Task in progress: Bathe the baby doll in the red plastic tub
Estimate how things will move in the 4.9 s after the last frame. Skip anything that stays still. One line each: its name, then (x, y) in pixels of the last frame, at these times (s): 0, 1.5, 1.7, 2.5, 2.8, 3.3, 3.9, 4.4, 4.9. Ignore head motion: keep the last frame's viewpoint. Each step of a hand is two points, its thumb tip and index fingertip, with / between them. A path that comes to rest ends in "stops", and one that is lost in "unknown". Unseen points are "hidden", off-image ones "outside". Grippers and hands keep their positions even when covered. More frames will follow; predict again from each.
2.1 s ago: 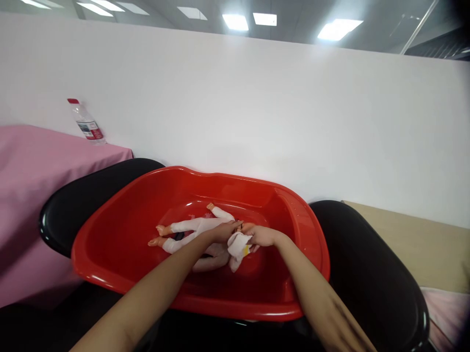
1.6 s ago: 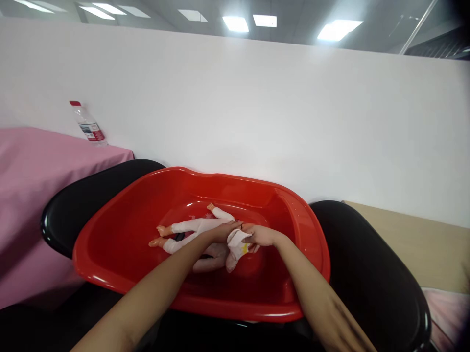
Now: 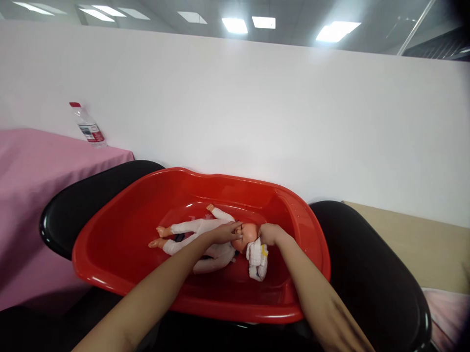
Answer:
white patterned washcloth: (257, 258) (249, 255) (254, 256) (258, 245) (260, 241) (256, 244) (252, 249) stops
right hand: (262, 244)/(259, 245) (251, 245)/(256, 240) (257, 249)/(257, 240) unknown

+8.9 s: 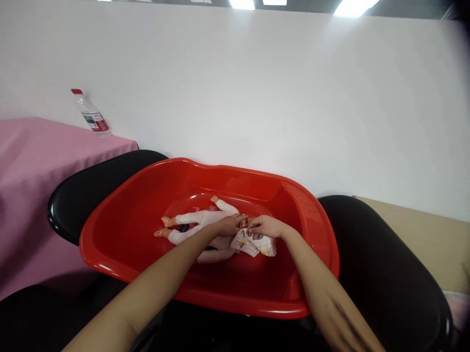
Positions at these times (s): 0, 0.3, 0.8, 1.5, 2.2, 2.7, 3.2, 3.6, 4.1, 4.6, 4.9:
right hand: (244, 235)/(248, 236) (244, 236)/(248, 236) (244, 235)/(248, 236) (246, 237)/(247, 237) (247, 239)/(247, 240) (253, 241)/(251, 242) (251, 245)/(248, 244) (254, 244)/(253, 245) stops

